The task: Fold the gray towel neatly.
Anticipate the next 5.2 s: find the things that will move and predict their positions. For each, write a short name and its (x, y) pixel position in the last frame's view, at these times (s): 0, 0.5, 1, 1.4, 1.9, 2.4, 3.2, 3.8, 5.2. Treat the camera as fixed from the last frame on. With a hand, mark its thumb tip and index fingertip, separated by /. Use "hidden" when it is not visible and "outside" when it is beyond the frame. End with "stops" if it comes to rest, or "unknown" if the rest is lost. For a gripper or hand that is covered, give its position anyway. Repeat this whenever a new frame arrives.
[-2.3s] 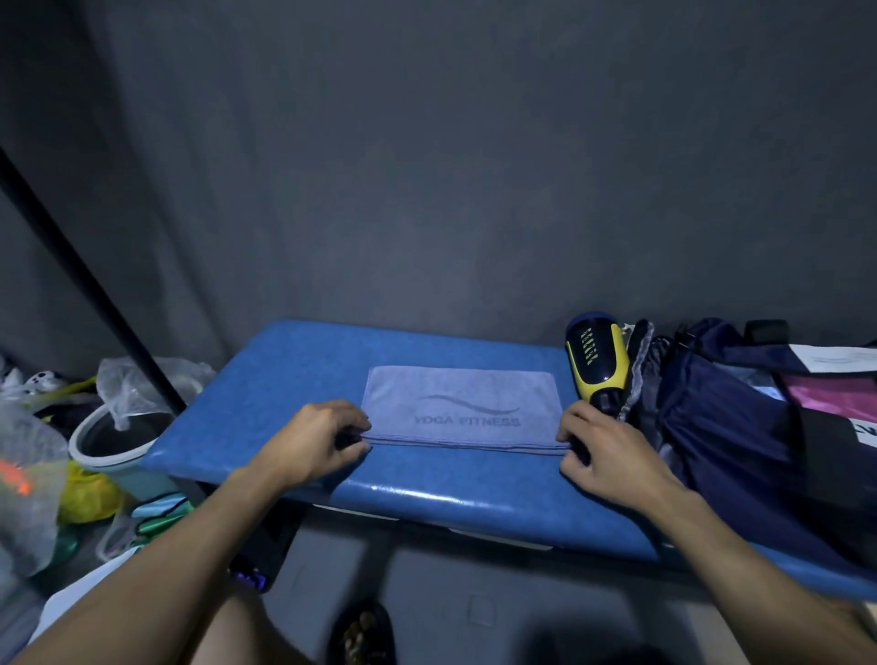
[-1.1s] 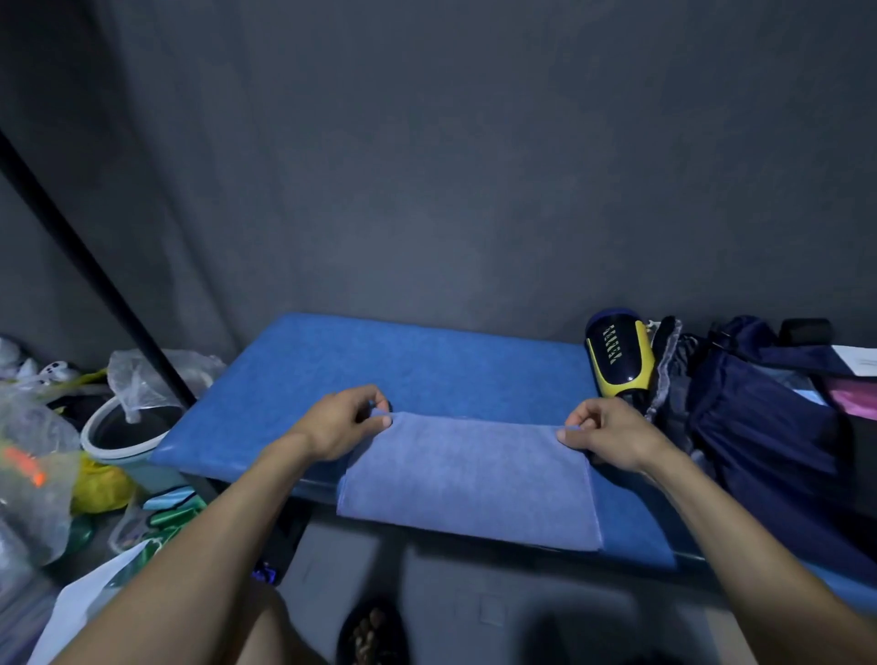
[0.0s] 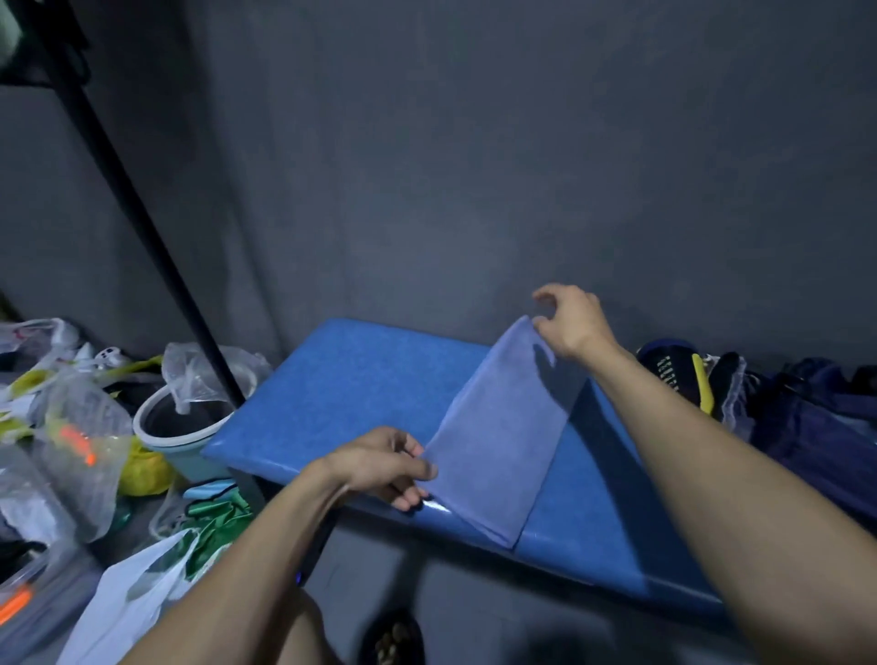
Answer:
gray-blue towel: (503, 428) (490, 432) (493, 433) (490, 435) (497, 447) (496, 442) (494, 439) (507, 452) (502, 446)
left hand: (433, 474)/(426, 469) (432, 469)/(430, 502) (434, 534)/(465, 489) (444, 500)/(452, 494) (457, 520)/(453, 505) (452, 449)/(421, 477) (459, 501)/(465, 461) (464, 495)/(477, 481) (457, 468)/(479, 441)
right hand: (542, 325)/(532, 309) (506, 561)/(495, 484) (513, 532)/(499, 491) (512, 544)/(509, 500) (546, 507)/(540, 501) (545, 453)/(567, 486) (536, 498)/(527, 467) (570, 488)/(551, 479) (543, 494)/(531, 450)

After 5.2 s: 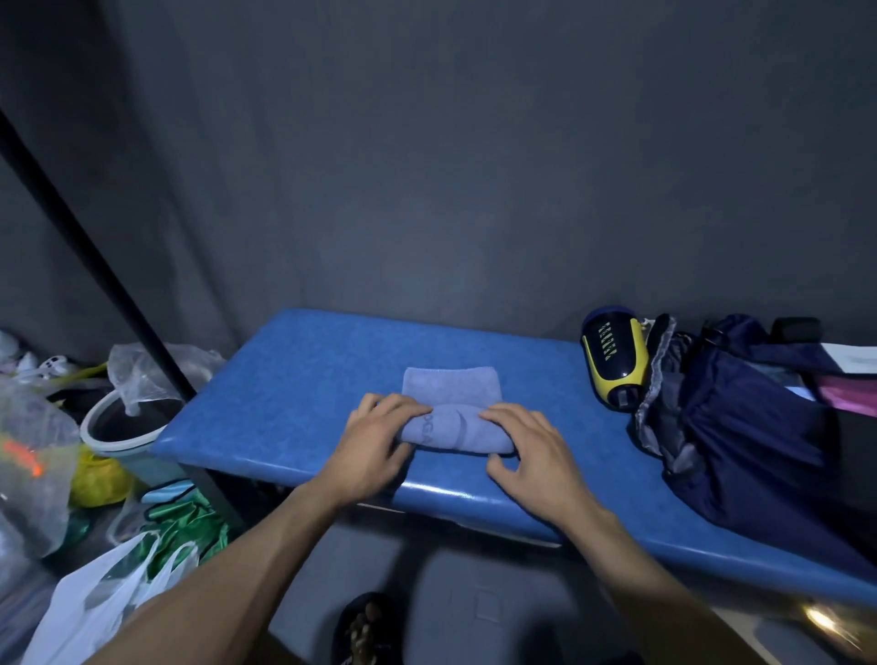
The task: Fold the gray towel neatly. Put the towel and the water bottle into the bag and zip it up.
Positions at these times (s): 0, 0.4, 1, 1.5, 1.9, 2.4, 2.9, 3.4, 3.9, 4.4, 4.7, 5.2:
gray-blue towel: (454, 417) (457, 434) (456, 425) (492, 432) (569, 489) (743, 416) outside outside outside outside outside hidden
navy duffel bag: (774, 432) (774, 432) (774, 432) (774, 432) (774, 432) (774, 432) (858, 473) (839, 477) (829, 479) (826, 478) (830, 477) outside
left hand: (410, 442)/(432, 414) (415, 427)/(416, 434) (405, 402)/(401, 414) (433, 413)/(439, 408) (609, 462)/(592, 455) (720, 376)/(728, 411) outside outside outside outside outside outside
right hand: (493, 459)/(482, 419) (504, 426)/(533, 451) (492, 400)/(520, 434) (525, 406)/(552, 406) (594, 436)/(616, 409) (739, 390)/(744, 380) outside outside outside outside outside outside

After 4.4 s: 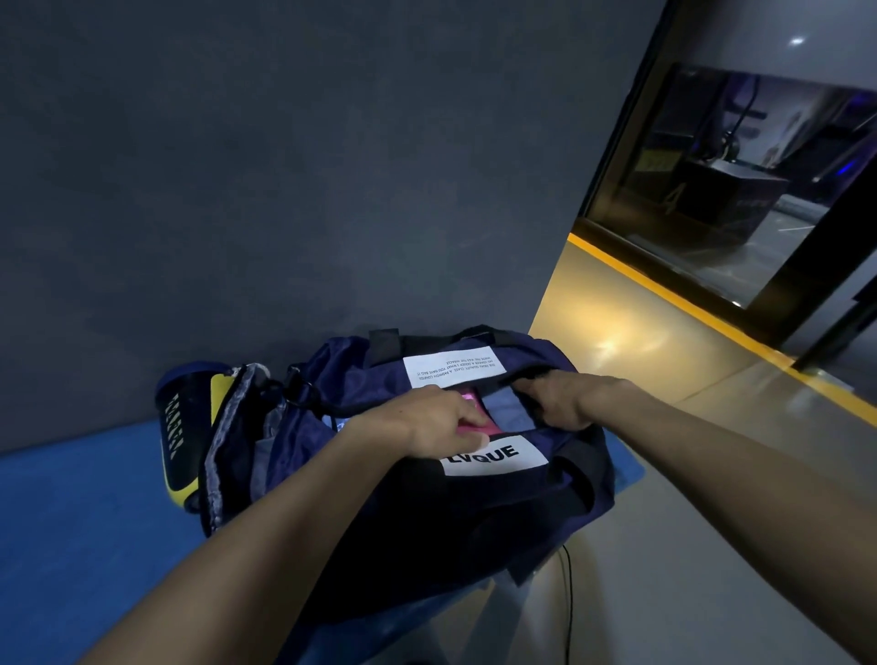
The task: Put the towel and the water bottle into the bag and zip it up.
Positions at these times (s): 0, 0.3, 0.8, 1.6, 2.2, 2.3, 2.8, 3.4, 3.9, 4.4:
yellow and black water bottle: (190, 432) (190, 432) (190, 432) (195, 434) (187, 444) (159, 441) (210, 350) (249, 439) (245, 502) (247, 448)
navy duffel bag: (432, 473) (433, 472) (446, 474) (389, 475) (385, 483) (371, 491) (354, 511) (381, 477) (357, 491) (357, 473)
left hand: (484, 435)/(490, 416) (483, 438)/(489, 417) (421, 381)/(448, 390) (215, 433)/(164, 407) (198, 454)/(172, 440) (159, 442)/(139, 433) (160, 399)/(147, 352) (143, 433)/(154, 435) (100, 453)/(106, 451) (100, 449)/(112, 442)
right hand: (537, 409)/(517, 384) (523, 412)/(494, 387) (499, 365)/(482, 384) (229, 411)/(229, 428) (248, 468)/(266, 477) (230, 445)/(240, 456) (179, 318)/(235, 308) (198, 445)/(279, 356) (193, 513)/(284, 423) (283, 456)/(282, 346)

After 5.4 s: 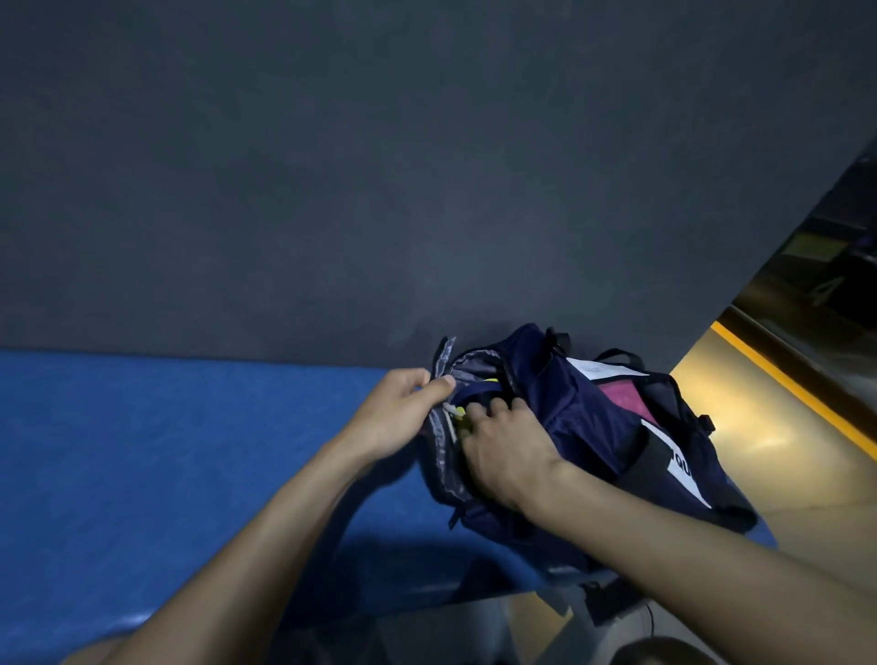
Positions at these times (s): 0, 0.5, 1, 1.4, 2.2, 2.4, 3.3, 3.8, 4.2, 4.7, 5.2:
yellow and black water bottle: (470, 409) (502, 477) stops
navy duffel bag: (596, 446) (584, 460) (578, 461) (577, 463) (578, 469) (590, 469) (553, 472) (559, 456) (570, 455) (579, 445) (592, 456)
left hand: (458, 375)/(425, 402) (498, 426)/(509, 433) (465, 531)/(452, 522) (458, 507)/(449, 526) (437, 422)/(419, 364) (490, 411)/(478, 387) (676, 423)/(676, 435) (748, 427)/(751, 403) (765, 410)/(752, 402) (750, 395)/(760, 403) (601, 333)/(615, 335)
right hand: (473, 439)/(469, 426) (516, 425)/(524, 421) (525, 443)/(530, 442) (528, 445)/(520, 390) (632, 401)/(622, 425) (670, 406)/(661, 412) (695, 455)/(694, 423) (751, 408)/(744, 396) (755, 407)/(749, 393) (767, 411)/(753, 403) (767, 414)/(746, 406)

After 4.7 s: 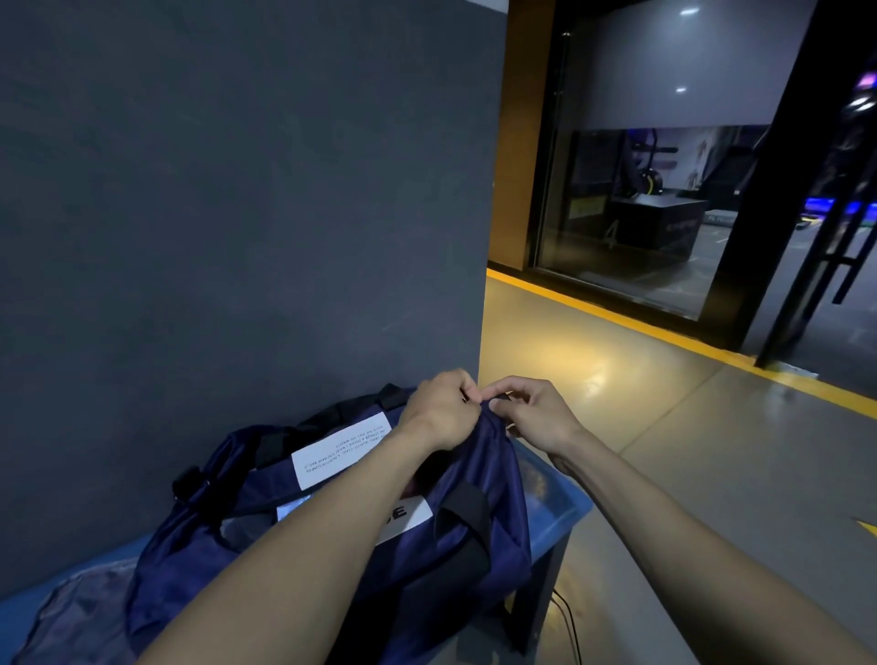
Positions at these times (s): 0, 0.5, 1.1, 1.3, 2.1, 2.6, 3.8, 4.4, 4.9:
navy duffel bag: (349, 528) (354, 540) (338, 549) (348, 539) (279, 563) (297, 569) (266, 570) (261, 564) (219, 629)
left hand: (470, 401)/(478, 405) (294, 415)/(304, 412) (147, 459)/(155, 463) (59, 505)/(65, 500) (92, 625)/(100, 600) outside outside outside (130, 640)/(94, 643)
right hand: (497, 405)/(481, 404) (505, 404)/(487, 405) (335, 429)/(337, 434) (343, 438)/(318, 427) (99, 629)/(59, 586) (130, 622)/(187, 598) outside outside (91, 607)/(110, 592)

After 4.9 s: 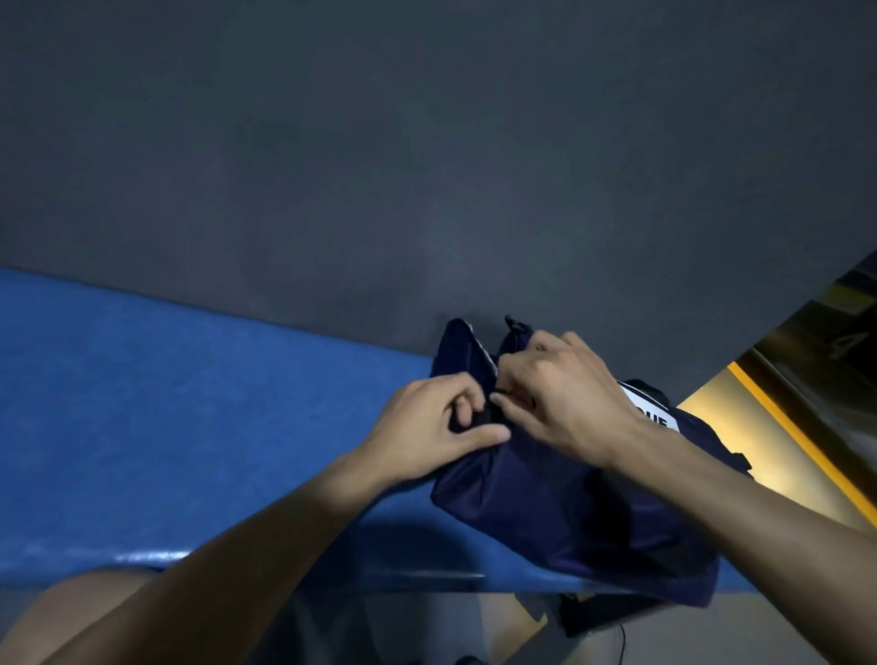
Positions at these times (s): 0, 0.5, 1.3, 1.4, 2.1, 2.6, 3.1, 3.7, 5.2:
navy duffel bag: (582, 473) (576, 455) (560, 458) (555, 462) (557, 443) (486, 434) (470, 445) (458, 443) (403, 455)
left hand: (507, 434)/(470, 417) (513, 445)/(483, 442) (498, 391)/(467, 408) (494, 394)/(460, 405) (459, 352)/(462, 367) (331, 311)/(341, 329) (392, 402)/(396, 357) (389, 352)/(386, 358) (328, 328)/(397, 333)
right hand: (496, 397)/(515, 397) (495, 335)/(504, 325) (471, 350)/(471, 347) (457, 357)/(459, 353) (516, 292)/(518, 297) (555, 444)/(550, 409) (535, 413)/(539, 388) (487, 439)/(504, 462) (544, 457)/(520, 447)

